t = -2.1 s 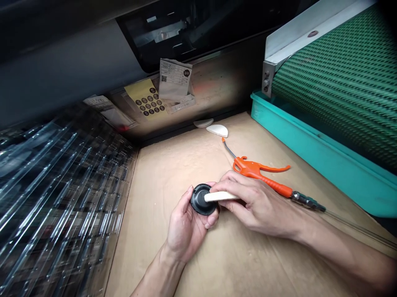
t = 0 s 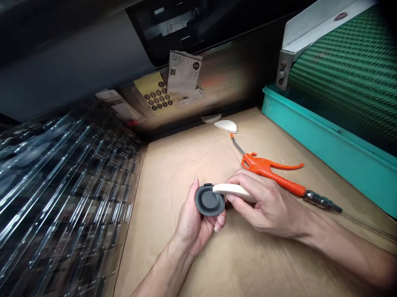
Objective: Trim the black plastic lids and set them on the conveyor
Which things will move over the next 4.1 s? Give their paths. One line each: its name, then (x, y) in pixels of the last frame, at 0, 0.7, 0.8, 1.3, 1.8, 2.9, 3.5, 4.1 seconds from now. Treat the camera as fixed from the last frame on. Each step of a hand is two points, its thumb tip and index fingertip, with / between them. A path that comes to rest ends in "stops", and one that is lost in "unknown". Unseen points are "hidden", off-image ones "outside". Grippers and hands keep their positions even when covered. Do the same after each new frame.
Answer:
white half-round pad: (234, 191) (236, 192) (236, 197) (224, 203) (221, 200) (220, 198) (229, 215) (227, 204)
left hand: (199, 181)/(222, 197) (204, 181)/(221, 201) (203, 181)/(222, 197) (201, 182)/(224, 210) (198, 181)/(219, 206) (200, 179)/(219, 202) (203, 179)/(220, 196) (205, 180)/(222, 196)
right hand: (234, 199)/(225, 197) (235, 199)/(225, 197) (234, 202)/(228, 202) (223, 211)/(214, 204) (223, 208)/(213, 203) (221, 202)/(213, 196) (232, 219)/(221, 222) (229, 208)/(221, 208)

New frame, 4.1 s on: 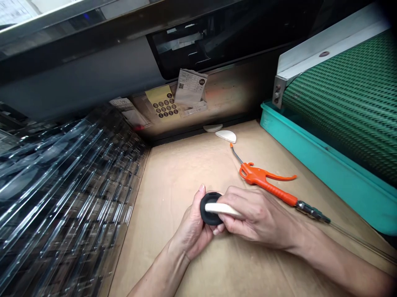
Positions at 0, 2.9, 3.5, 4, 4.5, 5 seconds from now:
black plastic lid: (212, 209) (176, 181) stops
orange air blow gun: (261, 177) hidden (242, 210) (244, 204) (243, 207) (252, 173)
left hand: (205, 185)/(220, 202) (165, 174)/(172, 174) (169, 174)/(172, 174) (167, 174)/(172, 172) (167, 174)/(175, 170) (160, 175)/(172, 170)

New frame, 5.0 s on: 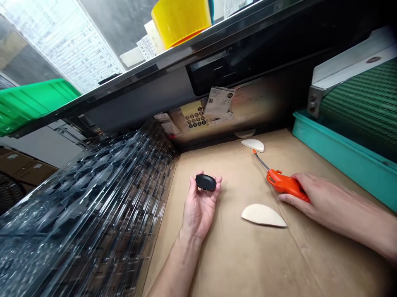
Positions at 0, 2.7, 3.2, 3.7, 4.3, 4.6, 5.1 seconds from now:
black plastic lid: (206, 182) hidden (216, 193) (217, 195) (217, 196) (223, 195) (223, 195)
orange air blow gun: (284, 183) hidden (289, 190) stops

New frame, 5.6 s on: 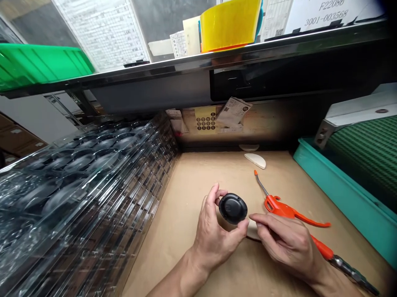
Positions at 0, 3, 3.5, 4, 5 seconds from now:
black plastic lid: hidden outside (384, 160) (291, 159) (222, 195)
right hand: (260, 223)/(252, 219) (239, 223)/(237, 218) unknown

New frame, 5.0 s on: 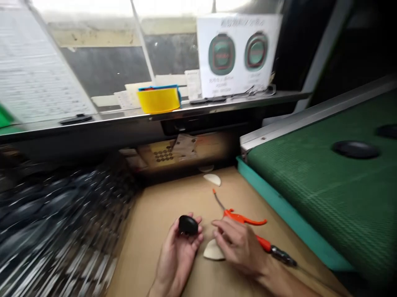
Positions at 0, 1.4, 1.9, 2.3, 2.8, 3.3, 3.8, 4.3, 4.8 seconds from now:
black plastic lid: (189, 225) (196, 236) (194, 237) (194, 237) (193, 235) (194, 237) (192, 239) (196, 251) (199, 250)
white half-round pad: (215, 251) (207, 241) (208, 243) (210, 245) (212, 236) (210, 242) (213, 233) (208, 244) (210, 235)
left hand: (182, 221)/(192, 217) (185, 226)/(199, 225) (184, 226)/(199, 224) (185, 226)/(199, 225) (185, 226)/(199, 224) (186, 225)/(201, 225) (183, 224)/(204, 231) (189, 228)/(205, 250) (190, 228)/(206, 252)
right hand: (217, 234)/(209, 226) (209, 243)/(208, 235) (208, 244)/(207, 237) (208, 246)/(206, 239) (212, 236)/(211, 224) (210, 242)/(206, 234) (214, 233)/(212, 222) (207, 246)/(203, 234) (208, 242)/(205, 231)

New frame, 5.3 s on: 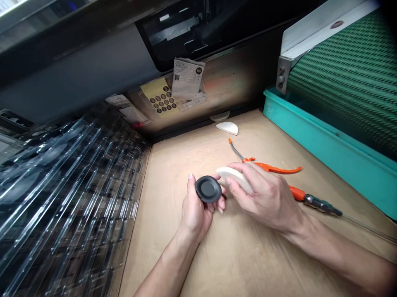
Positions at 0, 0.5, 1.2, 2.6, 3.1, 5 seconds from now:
black plastic lid: (208, 189) (205, 187) (193, 182) (209, 186) (211, 187) (179, 182)
white half-round pad: (234, 177) (228, 192) (234, 185) (230, 183) (233, 185) (230, 208)
left hand: (194, 175)/(220, 180) (195, 176)/(214, 175) (181, 172)/(201, 168) (198, 174)/(213, 171) (202, 173)/(215, 172) (169, 175)/(179, 171)
right hand: (232, 179)/(226, 170) (225, 195)/(216, 187) (230, 185)/(226, 174) (231, 190)/(225, 175) (235, 194)/(225, 180) unknown

